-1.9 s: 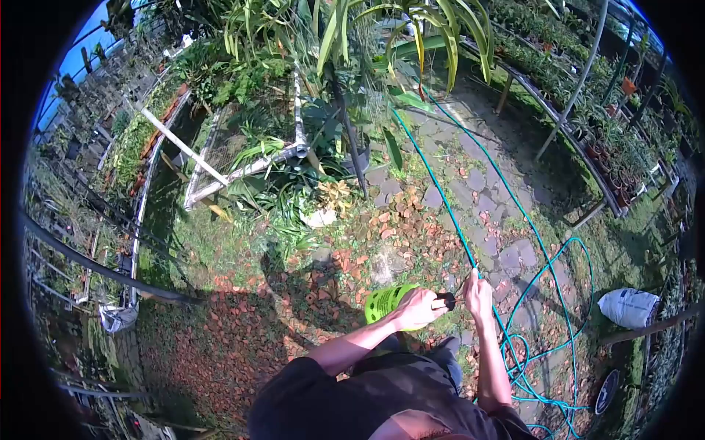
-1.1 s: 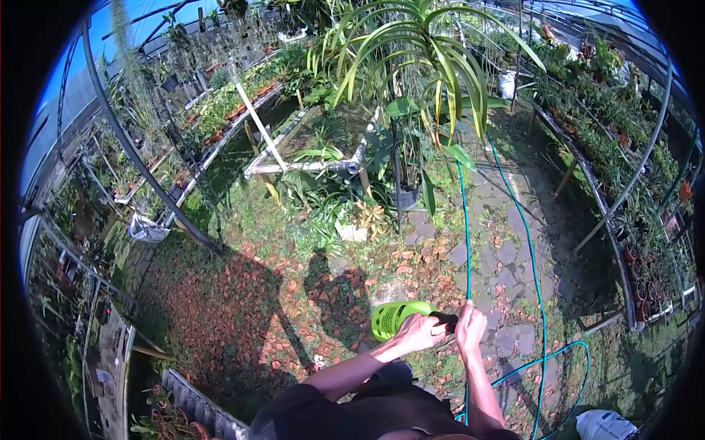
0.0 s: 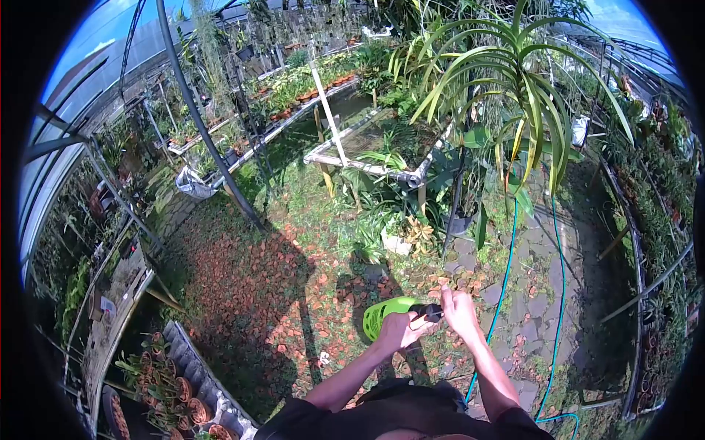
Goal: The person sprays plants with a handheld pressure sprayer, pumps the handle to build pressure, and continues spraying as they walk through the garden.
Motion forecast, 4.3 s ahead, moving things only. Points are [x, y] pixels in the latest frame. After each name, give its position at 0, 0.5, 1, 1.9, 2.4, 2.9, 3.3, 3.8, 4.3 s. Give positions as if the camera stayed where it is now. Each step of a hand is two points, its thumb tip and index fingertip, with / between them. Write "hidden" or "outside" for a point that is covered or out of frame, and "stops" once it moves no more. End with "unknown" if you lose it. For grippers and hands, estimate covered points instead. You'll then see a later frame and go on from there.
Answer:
lime green pressure sprayer: [397, 315] [425, 314] [440, 321] [431, 278] [427, 158] [414, 167] [385, 154] [441, 246] [486, 291]
left hand: [429, 326]/[414, 324] [453, 315]/[440, 316] [468, 318]/[453, 320] [443, 306]/[435, 279] [399, 235]/[378, 204] [382, 239]/[366, 213] [366, 223]/[343, 192] [407, 280]/[401, 256] [455, 331]/[442, 298]
right hand: [446, 287]/[447, 308] [474, 275]/[473, 281] [485, 272]/[484, 279] [439, 272]/[428, 283] [465, 182]/[442, 177] [409, 176]/[393, 179] [388, 156]/[372, 163] [453, 274]/[432, 281] [494, 320]/[478, 326]

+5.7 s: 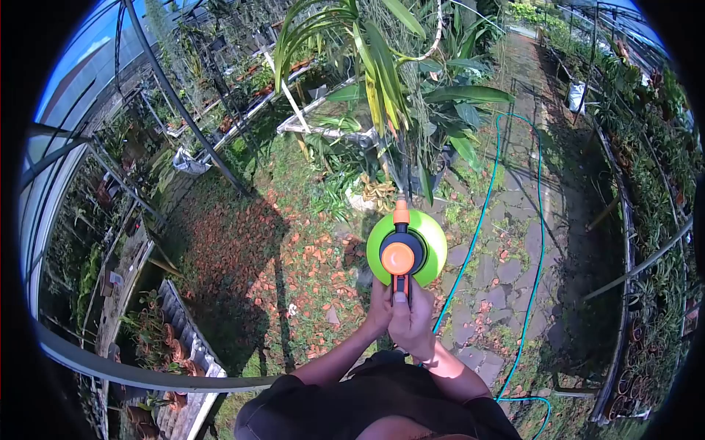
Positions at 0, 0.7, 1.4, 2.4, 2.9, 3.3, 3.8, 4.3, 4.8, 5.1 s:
lime green pressure sprayer: [404, 249] [446, 286] [296, 272] [423, 239] [502, 182] [489, 151] [472, 197] [543, 170] [557, 111] [549, 74]
left hand: [409, 293]/[392, 264] [435, 314]/[418, 292] [296, 297]/[287, 274] [404, 285]/[383, 250] [470, 241]/[439, 201] [479, 203]/[473, 181] [474, 246]/[447, 226] [535, 214]/[504, 188] [551, 151]/[523, 129] [542, 113]/[515, 90]
right hand: [397, 290]/[389, 294] [441, 320]/[431, 326] [261, 291]/[261, 285] [413, 275]/[397, 281] [534, 213]/[510, 223] [487, 178]/[479, 179] [486, 200]/[481, 209] [573, 174]/[569, 182] [589, 110]/[584, 119] [578, 73]/[574, 77]

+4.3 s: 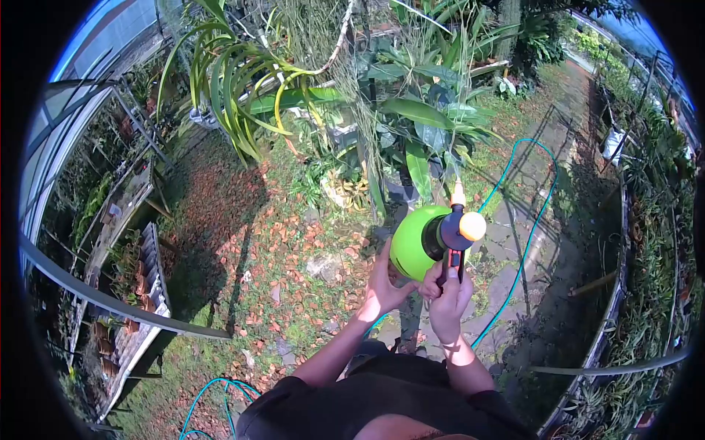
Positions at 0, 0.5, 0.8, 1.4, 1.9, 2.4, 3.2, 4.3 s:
lime green pressure sprayer: [432, 238] [497, 155] [506, 95] [545, 81] [539, 88] [522, 57] [518, 48] [534, 46]
left hand: [419, 285]/[388, 241] [479, 211]/[441, 171] [488, 153]/[449, 113] [532, 126]/[502, 94] [536, 130]/[507, 108] [518, 93]/[491, 72] [515, 78]/[490, 61] [529, 70]/[506, 55]
right hand: [449, 267]/[434, 276] [544, 168]/[527, 181] [551, 98]/[537, 104] [579, 81]/[572, 86] [566, 82]/[562, 89] [548, 54]/[543, 57] [543, 46]/[538, 51] [554, 46]/[551, 49]

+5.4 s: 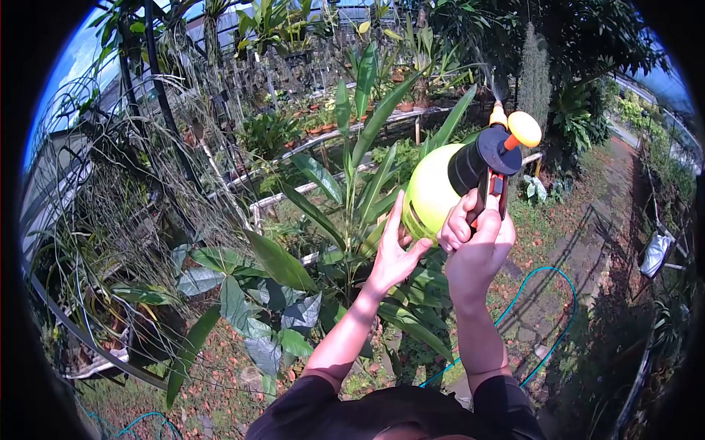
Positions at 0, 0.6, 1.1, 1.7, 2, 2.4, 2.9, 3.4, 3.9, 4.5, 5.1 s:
lime green pressure sprayer: [456, 181] [456, 175] [488, 177] [519, 131] [532, 146] [519, 163] [460, 196] [445, 157] [427, 140] [423, 119] [370, 119]
left hand: [432, 239]/[400, 196] [436, 235]/[408, 200] [474, 229]/[445, 197] [501, 190]/[455, 163] [511, 198]/[478, 167] [506, 215]/[469, 192] [455, 250]/[416, 234] [443, 202]/[410, 191] [425, 180]/[394, 180] [415, 154]/[386, 153] [362, 152]/[338, 149]
right hand: [491, 196]/[465, 205] [474, 173]/[457, 183] [522, 160]/[507, 169] [568, 129]/[553, 140] [571, 138]/[563, 144] [557, 160]/[551, 169] [491, 179]/[483, 192] [467, 128]/[459, 138] [447, 110]/[441, 119] [447, 92]/[442, 97] [389, 90]/[383, 97]

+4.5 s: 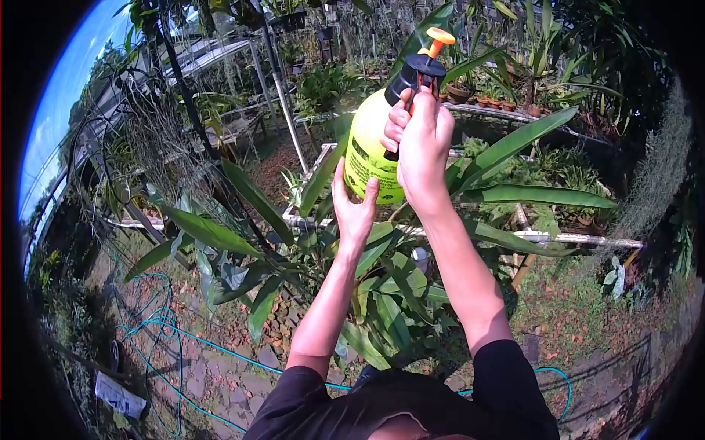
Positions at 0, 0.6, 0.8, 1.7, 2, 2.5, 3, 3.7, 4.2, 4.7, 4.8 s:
lime green pressure sprayer: [387, 132] [342, 110] [354, 104] [338, 114] [330, 112] [369, 107] [381, 109] [443, 115] [519, 133] [559, 160] [568, 163]
left hand: [377, 180]/[341, 163] [337, 149]/[318, 136] [349, 139]/[333, 127] [337, 152]/[319, 142] [340, 153]/[320, 148] [364, 143]/[351, 130] [375, 152]/[364, 142] [434, 153]/[421, 135] [502, 172]/[480, 151] [546, 198]/[522, 182] [553, 198]/[529, 180]
right hand: [420, 89]/[399, 100] [352, 74]/[339, 84] [364, 69]/[351, 77] [339, 83]/[330, 92] [325, 86]/[318, 98] [372, 75]/[360, 82] [370, 82]/[361, 91] [456, 87]/[443, 93] [546, 117]/[534, 121] [585, 136]/[576, 142] [595, 139]/[586, 144]

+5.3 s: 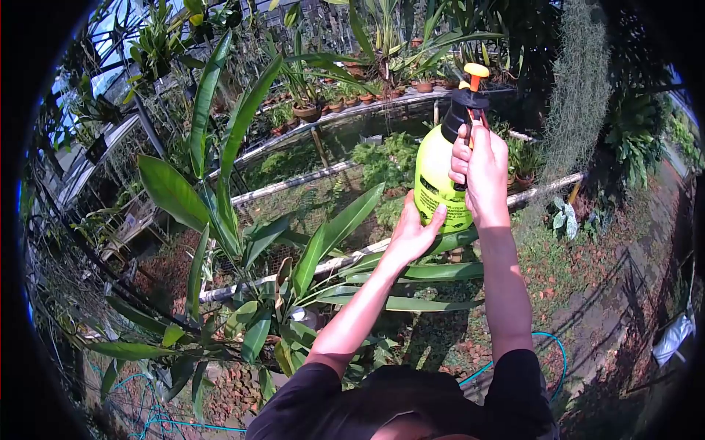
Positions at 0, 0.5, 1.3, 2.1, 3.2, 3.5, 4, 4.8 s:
lime green pressure sprayer: [449, 165] [482, 208] [520, 234] [531, 213] [500, 194] [512, 175] [498, 165] [509, 99]
left hand: [444, 207]/[418, 190] [484, 249]/[453, 250] [528, 272]/[482, 266] [527, 253]/[495, 225] [496, 234]/[467, 196] [506, 204]/[486, 181] [502, 196]/[475, 176] [510, 127]/[491, 107]
right hand: [475, 121]/[459, 134] [503, 178]/[494, 192] [535, 225]/[532, 237] [549, 218]/[544, 225] [509, 192]/[501, 199] [522, 169]/[514, 175] [502, 160]/[497, 165] [513, 91]/[508, 95]

